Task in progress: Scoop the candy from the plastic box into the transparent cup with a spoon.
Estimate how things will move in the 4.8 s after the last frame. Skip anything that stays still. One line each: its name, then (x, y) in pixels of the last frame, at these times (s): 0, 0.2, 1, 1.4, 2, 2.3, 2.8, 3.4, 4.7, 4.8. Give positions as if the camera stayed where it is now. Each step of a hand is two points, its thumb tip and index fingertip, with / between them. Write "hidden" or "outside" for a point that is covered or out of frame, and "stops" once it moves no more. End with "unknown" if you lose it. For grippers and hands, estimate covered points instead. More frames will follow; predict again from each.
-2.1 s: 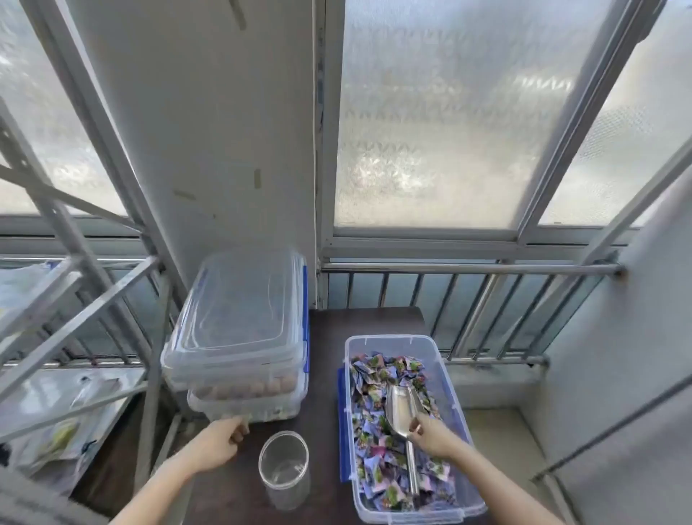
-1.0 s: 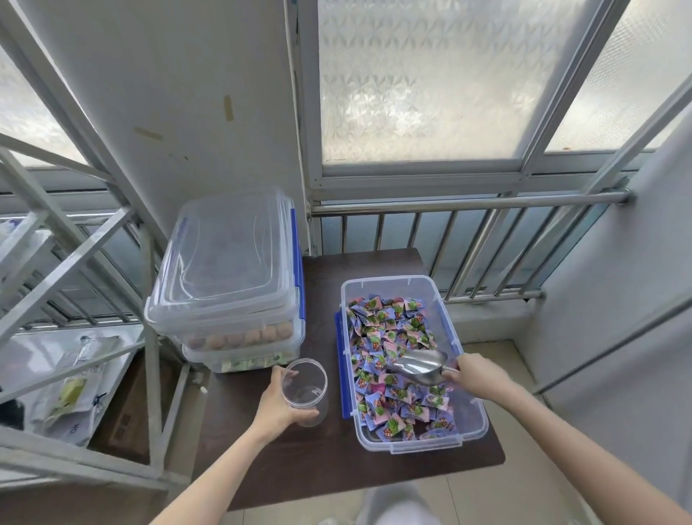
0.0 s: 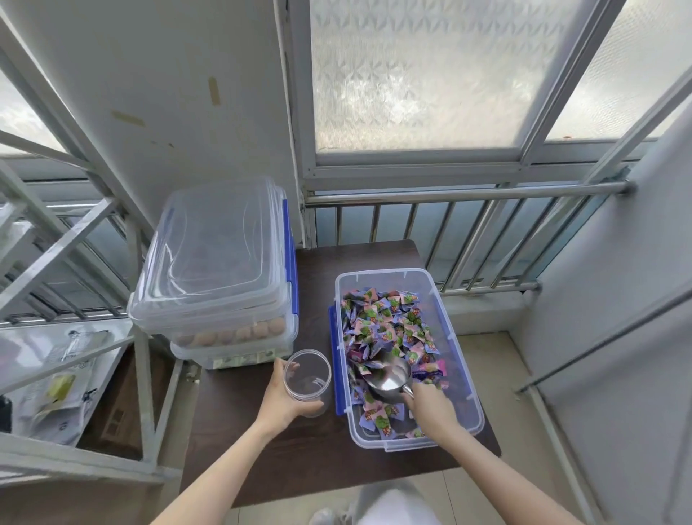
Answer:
metal scoop: (389, 378) (384, 375) (377, 351) (397, 343) (382, 365) (362, 366) (365, 357) (440, 403) (383, 335) (388, 337)
transparent plastic cup: (308, 381) (310, 384) (310, 383) (311, 363) (325, 355) (324, 377) (308, 389) stops
scoopful of wrapped candies: hidden hidden (371, 340) (387, 329) (363, 358) (342, 373) (306, 392) stops
left hand: (321, 406)/(297, 374) (326, 412)/(302, 377) (327, 411)/(301, 378) (327, 393)/(304, 360) (339, 380)/(324, 345) (333, 405)/(323, 365) (324, 421)/(303, 386) (325, 418)/(299, 386) stops
right hand: (405, 391)/(414, 400) (390, 393)/(397, 401) (386, 368)/(383, 380) (405, 363)/(405, 376) (403, 379)/(421, 391) (383, 370)/(412, 379) (394, 357)/(418, 365) (458, 393)/(463, 395) (391, 353)/(389, 361) (398, 356)/(394, 367)

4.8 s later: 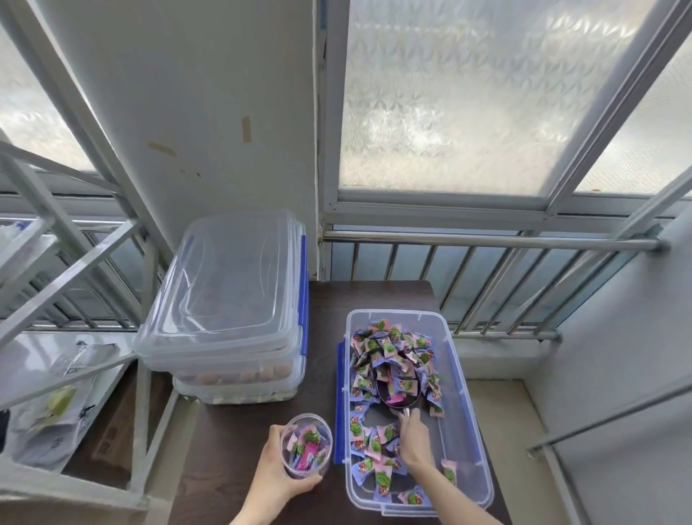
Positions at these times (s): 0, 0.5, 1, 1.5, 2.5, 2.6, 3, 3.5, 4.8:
metal scoop: (398, 390) (414, 392) (377, 437) (351, 442) (397, 476) (388, 464) (382, 416) (372, 397) (358, 463)
transparent plastic cup: (306, 447) (307, 445) (317, 418) (312, 427) (309, 440) (311, 442) (311, 443) (311, 441) (312, 430)
scoopful of wrapped candies: (306, 448) (307, 446) (314, 421) hidden hidden hidden hidden hidden hidden
scoopful of wrapped candies: (397, 378) (410, 377) (363, 423) (314, 428) (309, 439) (311, 441) (311, 442) (311, 440) hidden
scoopful of wrapped candies: hidden hidden hidden hidden hidden hidden (373, 402) (368, 383) (342, 446)
left hand: (323, 484)/(297, 439) (325, 482)/(300, 442) (331, 454)/(314, 414) (326, 461)/(309, 418) (326, 477)/(301, 439) (328, 478)/(302, 440) (329, 478)/(302, 439) (327, 476)/(300, 438) (325, 460)/(308, 420)
right hand: (408, 413)/(402, 424) (415, 415)/(410, 418) (403, 449)/(424, 466) (394, 419)/(403, 426) (425, 474)/(441, 475) (413, 474)/(429, 488) (385, 432)/(384, 445) (369, 413)/(366, 424) (390, 455)/(416, 472)

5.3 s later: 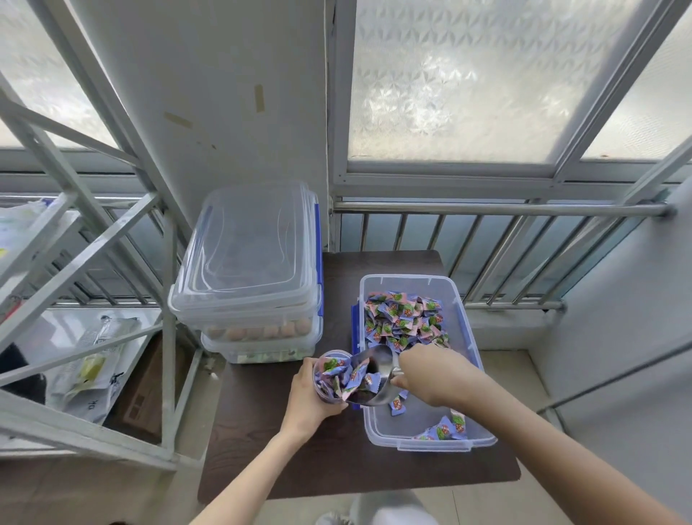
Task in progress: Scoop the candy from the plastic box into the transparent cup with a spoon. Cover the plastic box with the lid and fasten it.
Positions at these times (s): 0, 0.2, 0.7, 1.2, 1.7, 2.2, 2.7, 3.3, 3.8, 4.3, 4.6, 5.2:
metal scoop: (373, 376) (380, 366) (382, 376) (428, 364) (411, 360) stops
transparent plastic cup: (333, 379) (332, 380) (327, 380) (315, 381) stops
clear plastic box lid: (248, 248) (248, 248) (248, 248) (248, 248) (248, 248) (248, 248) (252, 251) (341, 254) (424, 349) (423, 357) stops
scoopful of wrapped candies: (346, 378) (333, 375) (328, 373) (315, 372) stops
left hand: (347, 407)/(326, 372) (345, 410)/(323, 374) (341, 410)/(319, 374) (336, 409)/(311, 376) (300, 397)/(299, 364) (262, 277)/(261, 277) (203, 257)/(191, 269) (291, 255)/(288, 264) (373, 358)/(361, 355) (379, 369)/(357, 359) (380, 347)/(356, 324) (379, 349)/(354, 333)
right hand: (394, 373)/(421, 382) (405, 363)/(428, 372) (407, 373)/(432, 382) (447, 374)/(459, 392) (418, 388)/(418, 396) (373, 293)/(374, 301) (294, 250)/(310, 247) (389, 251)/(410, 250) (472, 348)/(489, 355) (464, 351)/(477, 351) (467, 341)/(476, 330) (466, 347)/(469, 340)

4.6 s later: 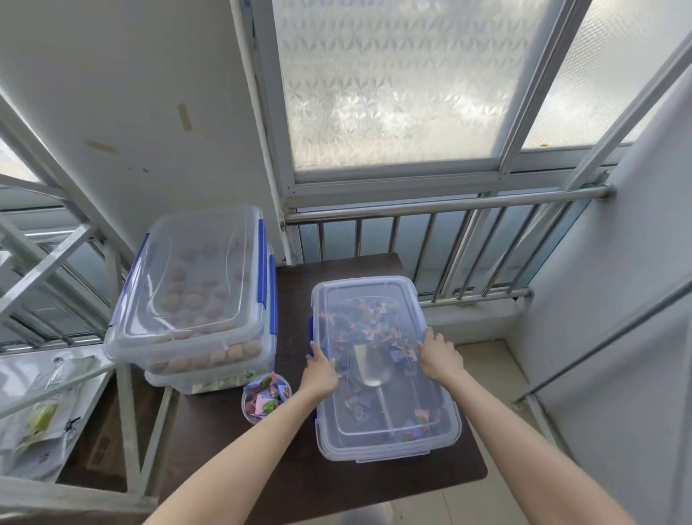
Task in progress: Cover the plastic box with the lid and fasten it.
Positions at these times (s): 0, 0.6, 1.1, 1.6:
left hand: (333, 360)/(308, 338) (334, 362)/(310, 348) (331, 340)/(300, 330) (328, 342)/(304, 351)
right hand: (421, 343)/(431, 330) (422, 349)/(425, 341) (416, 330)/(426, 310) (429, 370)/(419, 332)

